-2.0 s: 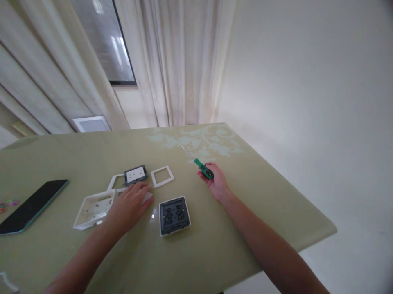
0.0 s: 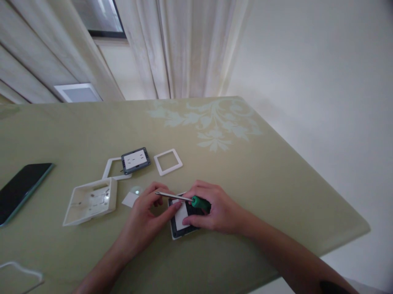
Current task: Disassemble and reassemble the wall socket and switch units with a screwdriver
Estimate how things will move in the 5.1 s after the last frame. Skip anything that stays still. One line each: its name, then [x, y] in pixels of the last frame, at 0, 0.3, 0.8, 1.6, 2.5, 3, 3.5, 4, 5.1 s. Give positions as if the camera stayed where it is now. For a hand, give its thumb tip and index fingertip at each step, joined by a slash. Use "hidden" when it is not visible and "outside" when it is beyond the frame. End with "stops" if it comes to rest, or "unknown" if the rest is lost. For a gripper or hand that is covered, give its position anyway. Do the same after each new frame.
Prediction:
green-handled screwdriver: [192, 200] [191, 201] [190, 202] [192, 200] [192, 201] [191, 203] [191, 203] [201, 178] [202, 201]
white switch rocker: [130, 200] [130, 200] [130, 200] [130, 200] [130, 200] [130, 200] [130, 200] [139, 204] [188, 213]
left hand: [179, 202]/[175, 201] [176, 200]/[177, 201] [180, 203]/[180, 198] [180, 200]/[183, 198] [179, 200]/[187, 198] [182, 214]/[184, 195] [184, 214]/[188, 201] [144, 200]/[145, 194] [183, 206]/[186, 207]
right hand: [182, 227]/[182, 205] [183, 229]/[181, 205] [181, 232]/[182, 206] [182, 231]/[185, 207] [183, 229]/[186, 207] [183, 227]/[186, 206] [181, 232]/[182, 206] [190, 189]/[195, 186] [187, 217]/[194, 207]

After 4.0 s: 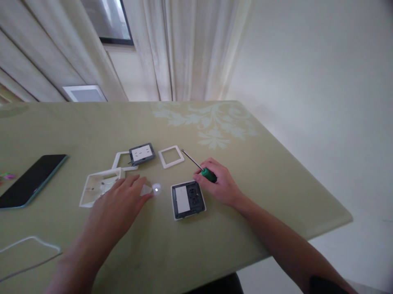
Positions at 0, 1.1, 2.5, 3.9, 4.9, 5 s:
green-handled screwdriver: [202, 169] [202, 186] [197, 179] stops
white switch rocker: [146, 190] [191, 189] [194, 196] stops
left hand: [150, 188]/[149, 184] [186, 189]/[188, 191] [188, 200]/[191, 184] [192, 203]/[192, 185] [193, 203]/[195, 189] [194, 204]/[196, 191]
right hand: [192, 177]/[196, 176] [189, 198]/[195, 192] [189, 195]/[192, 186] [189, 194]/[192, 184] [195, 204]/[192, 183] [195, 205]/[192, 183]

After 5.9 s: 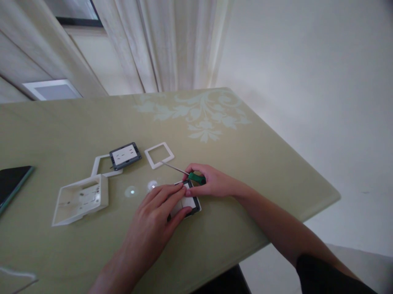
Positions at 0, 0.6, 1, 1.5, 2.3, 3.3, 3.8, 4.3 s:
green-handled screwdriver: [189, 174] [189, 177] [191, 169] [201, 155] [206, 150] [193, 170] [195, 159] [205, 150]
switch unit with dark mechanism in white box: [184, 200] [180, 199] [179, 200] [178, 200] [186, 205] [237, 151] stops
white switch rocker: [188, 199] [193, 205] [199, 211] [243, 147] stops
white square cover frame: [159, 155] [159, 155] [159, 155] [167, 158] [192, 210] [239, 150] stops
white plastic back box: [81, 199] [81, 199] [81, 199] [81, 199] [81, 199] [81, 199] [92, 194] [166, 205]
left hand: [187, 206]/[189, 190] [184, 206]/[181, 183] [179, 197]/[178, 179] [167, 170]/[163, 170] [179, 208]/[187, 178] [143, 165]/[137, 150] [117, 184]/[99, 173] [156, 181]/[159, 175]
right hand: [183, 197]/[183, 182] [185, 209]/[181, 181] [183, 187]/[184, 174] [190, 158]/[193, 158] [198, 152]/[199, 152] [192, 178]/[187, 167] [191, 164]/[190, 159] [200, 152]/[200, 152]

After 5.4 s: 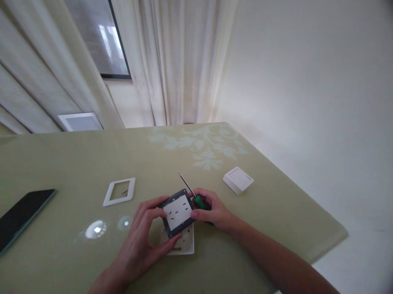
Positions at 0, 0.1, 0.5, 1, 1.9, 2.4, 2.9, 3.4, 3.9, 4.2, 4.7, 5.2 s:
green-handled screwdriver: [196, 198] [196, 198] [199, 198] [198, 214] [200, 194] [196, 200] stops
grey and white socket module: [178, 212] [178, 212] [180, 201] [174, 213] [178, 237] [178, 238] [178, 235] [178, 232] [178, 230] stops
left hand: [171, 226]/[165, 215] [172, 225]/[167, 211] [168, 216]/[166, 192] [172, 225]/[168, 195] [171, 257]/[185, 219] [172, 259]/[186, 221] [172, 256]/[183, 221] [170, 249]/[181, 223] [170, 249]/[178, 225] [170, 248]/[179, 227] [172, 248]/[181, 226] [173, 245]/[180, 222]
right hand: [189, 214]/[186, 199] [189, 217]/[186, 199] [189, 208]/[189, 199] [187, 228]/[183, 214] [192, 199]/[190, 202] [188, 208]/[187, 208] [188, 207]/[187, 207] stops

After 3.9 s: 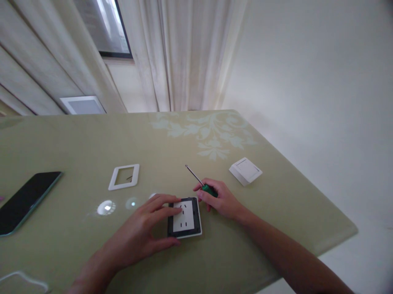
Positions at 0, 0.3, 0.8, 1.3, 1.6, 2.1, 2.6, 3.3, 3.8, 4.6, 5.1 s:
green-handled screwdriver: [204, 186] [204, 186] [203, 187] [203, 187] [202, 186] [203, 186] [203, 187] [204, 191] [202, 194] stops
white square cover frame: [125, 176] [125, 176] [125, 176] [125, 176] [126, 176] [133, 177] [137, 188] [133, 191] stops
small metal screw: [129, 178] [129, 178] [129, 178] [129, 178] [129, 178] hidden hidden [153, 194] [168, 203] stops
left hand: [176, 234]/[184, 212] [175, 234]/[184, 215] [177, 233]/[186, 214] [178, 231]/[185, 210] [129, 180]/[129, 173] [135, 185]/[138, 180] [138, 189]/[142, 190] [150, 191]/[155, 190] [164, 203]/[171, 204] stops
right hand: [196, 193]/[195, 193] [196, 193]/[195, 193] [195, 193]/[195, 193] [195, 193]/[195, 194] [195, 193]/[195, 195] [195, 194]/[195, 195] [195, 194]/[196, 195] [200, 222]/[193, 194] [199, 225]/[193, 200] [197, 218]/[191, 199] [196, 217]/[191, 199]

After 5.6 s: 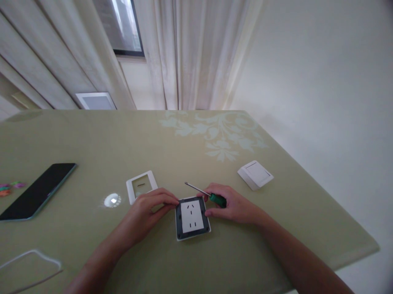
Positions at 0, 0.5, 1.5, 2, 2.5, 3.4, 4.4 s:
green-handled screwdriver: [210, 195] [210, 195] [210, 195] [210, 195] [210, 195] [183, 165] [208, 158]
left hand: [173, 203]/[180, 205] [173, 203]/[179, 204] [179, 213]/[184, 217] [184, 219]/[188, 220] [183, 222]/[186, 220] [182, 217]/[185, 212] [180, 235]/[187, 200]
right hand: [203, 217]/[198, 199] [203, 215]/[198, 199] [204, 213]/[200, 200] [203, 211]/[199, 198] [203, 211]/[199, 198] [190, 170]/[186, 161] [200, 163]/[207, 135]

